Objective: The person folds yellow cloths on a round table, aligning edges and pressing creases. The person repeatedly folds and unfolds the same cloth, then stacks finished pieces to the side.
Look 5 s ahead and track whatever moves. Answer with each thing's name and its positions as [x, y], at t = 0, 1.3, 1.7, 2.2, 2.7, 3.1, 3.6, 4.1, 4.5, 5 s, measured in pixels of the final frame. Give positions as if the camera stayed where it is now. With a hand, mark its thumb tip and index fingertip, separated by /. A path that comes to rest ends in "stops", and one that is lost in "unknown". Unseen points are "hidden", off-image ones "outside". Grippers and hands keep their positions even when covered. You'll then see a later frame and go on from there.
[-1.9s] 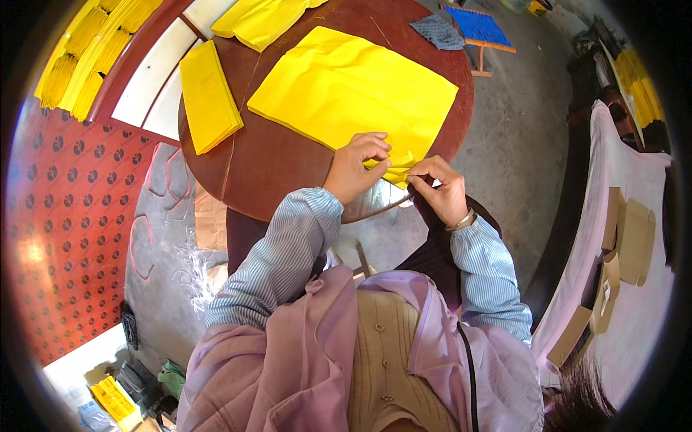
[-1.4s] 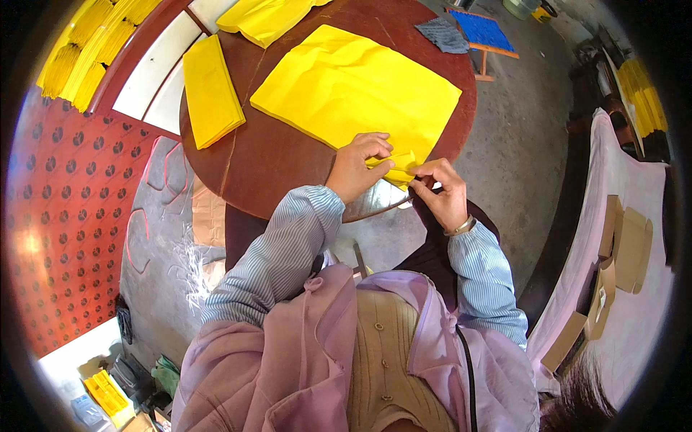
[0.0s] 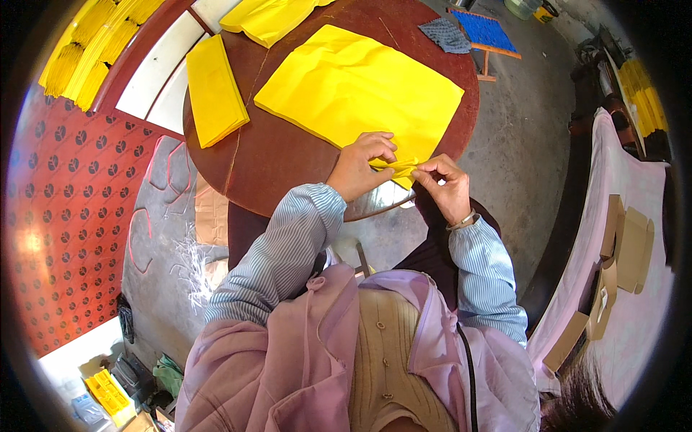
yellow cloth sheet: [361, 95] [375, 113] [374, 114] [371, 118] [369, 120] [370, 117] [374, 116] [375, 113] [377, 117] [369, 106]
stack of flat yellow cloths: [361, 102] [375, 120] [364, 146] stops
left hand: [391, 172]/[389, 163] [383, 160]/[391, 143] [311, 110]/[326, 114] [302, 111]/[294, 90] [297, 113]/[278, 87] [295, 104]/[294, 69] [359, 113]/[349, 82] [365, 114]/[349, 77] [351, 114]/[323, 74] [325, 113]/[311, 103]
right hand: [416, 175]/[419, 172] [435, 186]/[431, 173] [447, 170]/[445, 155] [453, 144]/[453, 141] [451, 136]/[463, 123] [447, 136]/[458, 119] [444, 130]/[456, 114] [379, 125]/[390, 98] unknown

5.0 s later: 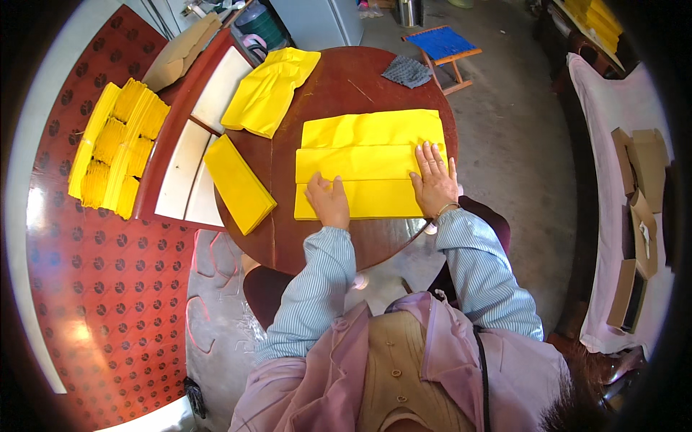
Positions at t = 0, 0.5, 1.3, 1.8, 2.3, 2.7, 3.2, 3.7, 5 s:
yellow cloth sheet: [368, 162] [370, 159] [368, 183] [375, 195] [376, 192] [376, 196] [373, 195] [368, 182] [367, 183]
left hand: [335, 180]/[321, 175] [360, 162]/[352, 151] [348, 158]/[351, 146] [391, 203]/[397, 171] [396, 205]/[399, 171] [359, 228]/[368, 191] [310, 242]/[318, 209] [312, 213]/[294, 197] [310, 209]/[297, 196]

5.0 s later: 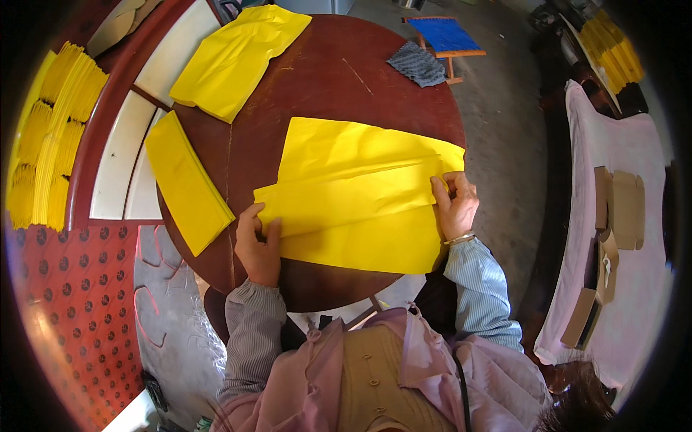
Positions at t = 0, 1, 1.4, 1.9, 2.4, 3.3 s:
yellow cloth sheet: [351, 198] [351, 188] [362, 178] [350, 185] [348, 188] [358, 189]
left hand: [276, 222]/[262, 207] [349, 189]/[322, 155] [339, 180]/[317, 146] [327, 202]/[319, 205] [307, 204]/[300, 206] [357, 213]/[352, 203]
right hand: [436, 180]/[443, 182] [366, 192]/[362, 162] [426, 173]/[421, 142] [375, 200]/[377, 193] [384, 198]/[394, 201] [392, 206]/[395, 198]

